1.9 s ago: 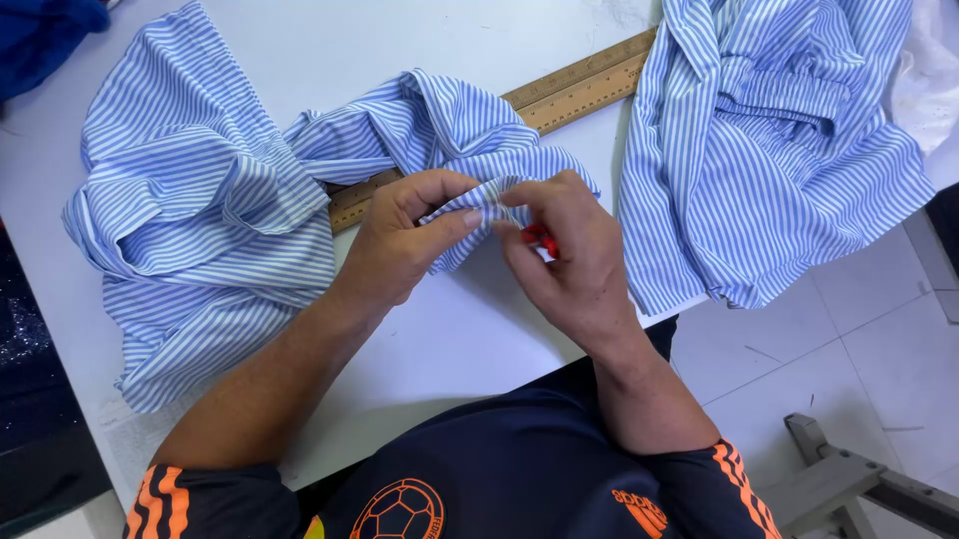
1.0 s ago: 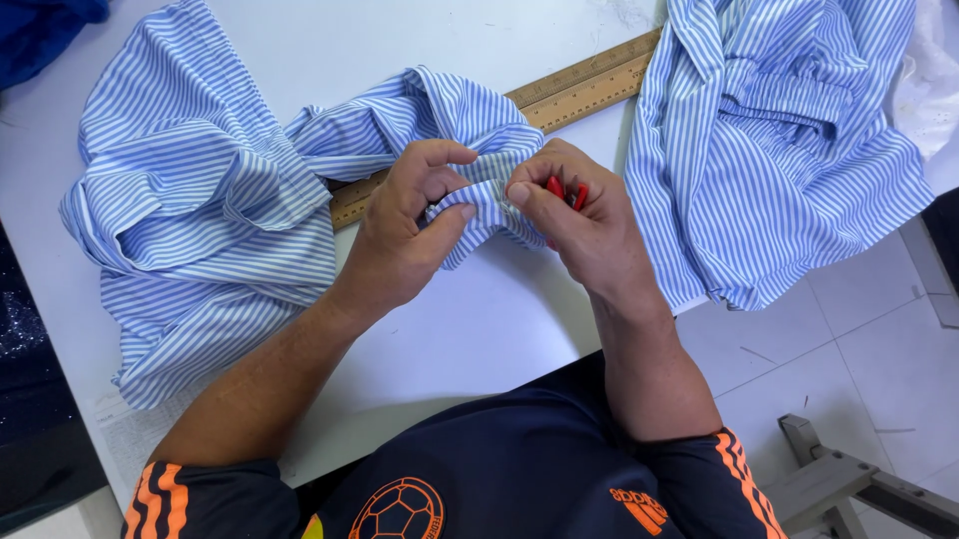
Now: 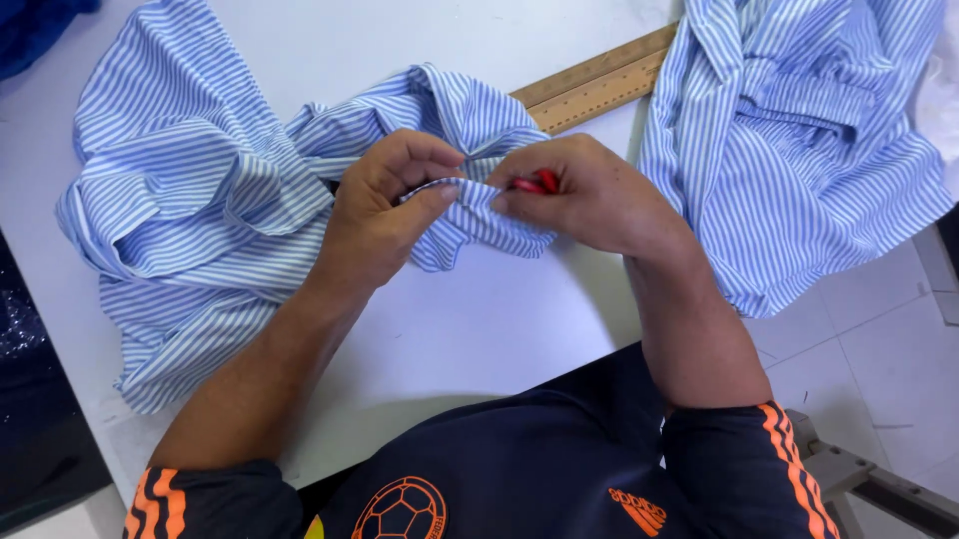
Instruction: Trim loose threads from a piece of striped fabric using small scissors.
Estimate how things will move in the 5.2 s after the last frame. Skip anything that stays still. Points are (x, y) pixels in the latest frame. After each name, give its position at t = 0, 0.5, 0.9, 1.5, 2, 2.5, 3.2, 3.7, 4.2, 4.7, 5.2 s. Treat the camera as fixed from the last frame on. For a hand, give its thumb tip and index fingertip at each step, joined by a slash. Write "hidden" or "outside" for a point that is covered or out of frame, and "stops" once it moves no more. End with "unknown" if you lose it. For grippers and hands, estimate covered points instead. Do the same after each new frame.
small red scissors: (535, 183) (553, 158) (516, 230) (516, 228) (515, 224) (514, 224) (525, 239) (570, 220) (539, 263) (667, 106) (618, 133)
blue and white striped garment: (442, 127) (431, 134) (435, 139) (443, 138) (440, 140) (443, 139) (446, 138) (434, 138) (438, 143) (427, 142) (439, 144)
left hand: (457, 187)/(460, 153) (464, 205)/(474, 206) (467, 187)/(466, 213) (467, 186)/(483, 207) (471, 195)/(482, 216) (482, 198)/(493, 217) (491, 212)/(492, 226) (475, 200)/(483, 220) (472, 200)/(477, 239) (461, 182)/(460, 213) (443, 205)/(457, 207)
right hand: (492, 208)/(483, 198) (510, 176)/(510, 160) (498, 242)/(500, 221) (499, 233)/(496, 207) (493, 230)/(501, 205) (488, 229)/(502, 198) (536, 217)/(506, 189) (535, 213)/(546, 199) (500, 218)/(495, 216) (607, 94)/(599, 86) (628, 9)/(634, 11)

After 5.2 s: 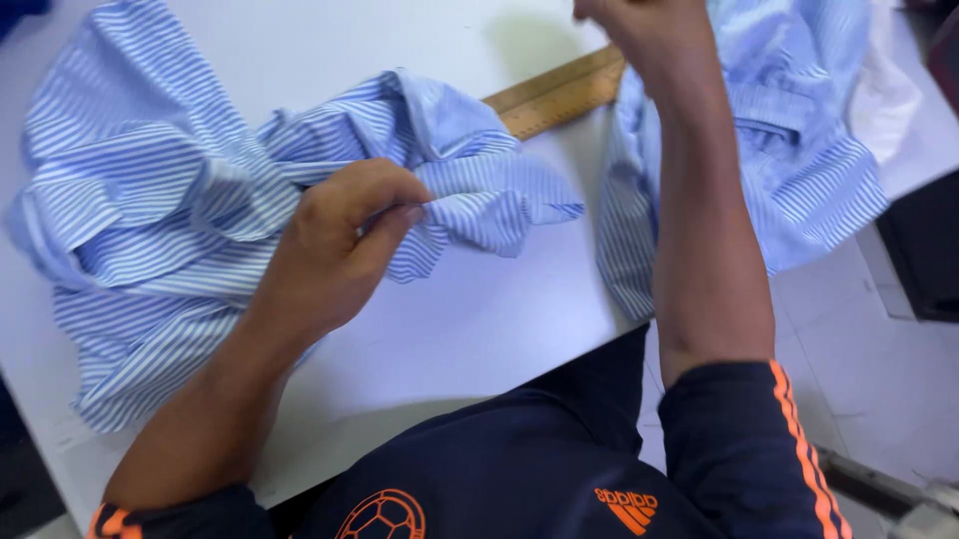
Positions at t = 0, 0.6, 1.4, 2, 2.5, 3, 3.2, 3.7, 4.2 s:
small red scissors: (583, 134) (522, 168) (534, 180) (481, 240) stops
left hand: (413, 208)/(428, 210) (401, 204)/(417, 206) (425, 202)/(415, 223) (434, 207)/(429, 230) (431, 209)/(447, 219) stops
right hand: (588, 15)/(594, 17) (474, 196)/(473, 196) (512, 178)/(523, 170) (462, 251)/(458, 230) (462, 249)/(458, 223) (461, 247)/(461, 222) (462, 248)/(461, 225) stops

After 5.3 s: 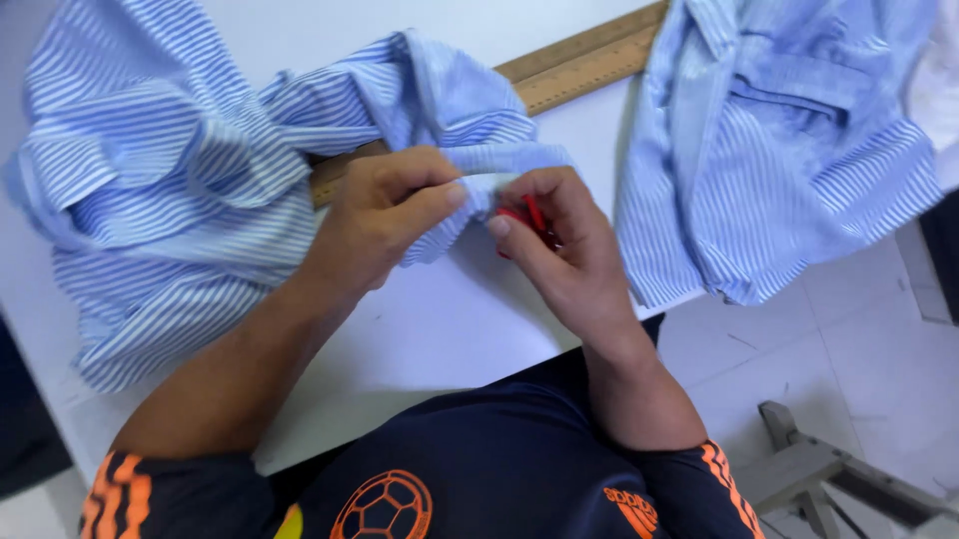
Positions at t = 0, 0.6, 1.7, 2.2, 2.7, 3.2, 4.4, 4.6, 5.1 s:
small red scissors: (527, 219) (518, 225) (509, 223) (508, 229) (528, 217) (518, 223) stops
blue and white striped garment: (420, 117) (439, 123) stops
left hand: (465, 194)/(466, 206) (461, 185)/(480, 197) (484, 221)/(479, 214) (473, 210)/(478, 215) (470, 211)/(475, 214) (465, 209)/(485, 208) stops

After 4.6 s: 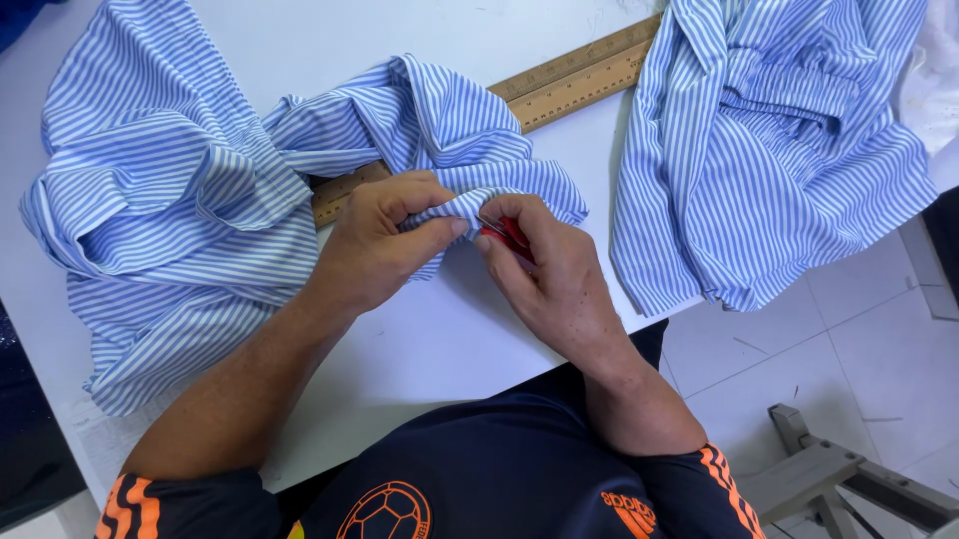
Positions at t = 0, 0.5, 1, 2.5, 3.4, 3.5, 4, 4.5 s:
right hand: (486, 240)/(483, 216) (487, 241)/(484, 216) (482, 246)/(486, 215) (491, 243)/(491, 220) (494, 245)/(491, 221) (494, 244)/(491, 220) (487, 239)/(490, 213) (517, 233)/(493, 210)

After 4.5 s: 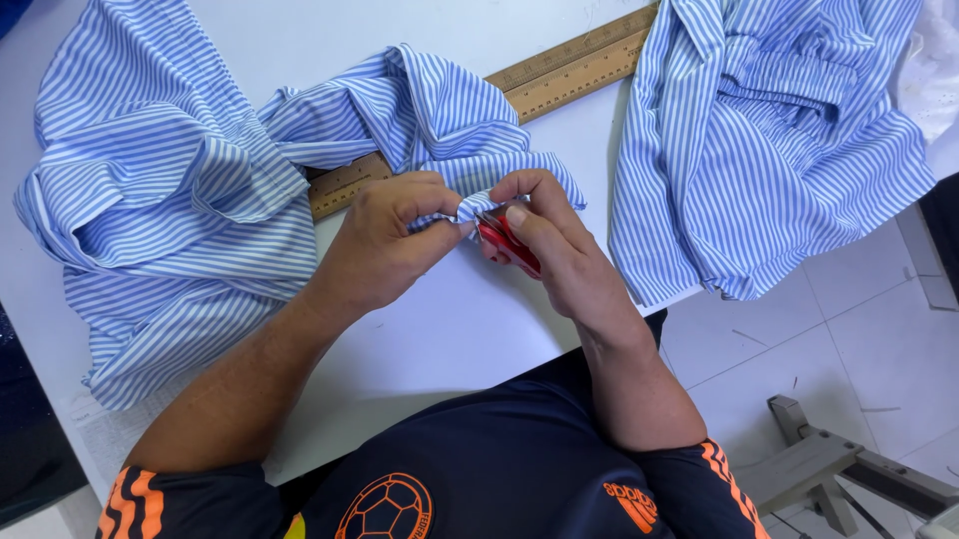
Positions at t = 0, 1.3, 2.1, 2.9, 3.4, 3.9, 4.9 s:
small red scissors: (506, 241) (578, 181) outside (552, 151) (554, 169) (498, 229) (491, 230)
left hand: (459, 216)/(476, 227) (452, 194)/(465, 198) (435, 190)/(457, 191) (444, 205)/(449, 211) (449, 202)/(459, 204) (455, 206)/(468, 206) (450, 209)/(468, 201)
right hand: (516, 223)/(492, 201) (518, 168)/(520, 174) outside (510, 167)/(498, 129) (525, 169)/(532, 151) (478, 239)/(478, 212) (475, 236)/(473, 207)

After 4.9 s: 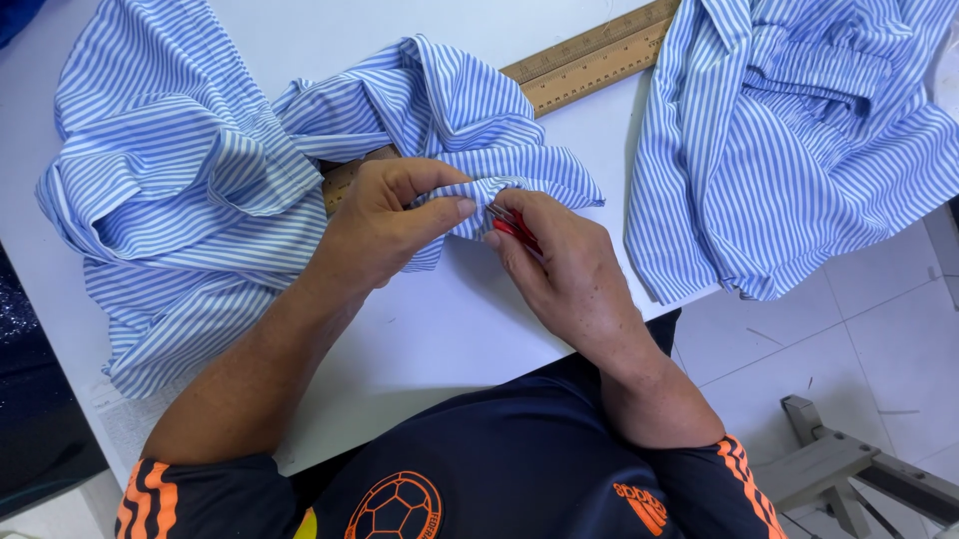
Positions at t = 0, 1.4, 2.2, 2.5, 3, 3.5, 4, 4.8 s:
small red scissors: (512, 225) (515, 227) (521, 224) (521, 226) (519, 226) (526, 247) (522, 228) (520, 228)
right hand: (496, 231)/(494, 201) (487, 235)/(500, 195) (495, 236)/(501, 205) (499, 232)/(502, 203) (495, 234)/(505, 200) (502, 234)/(519, 199) (498, 239)/(502, 206) (502, 234)/(503, 205)

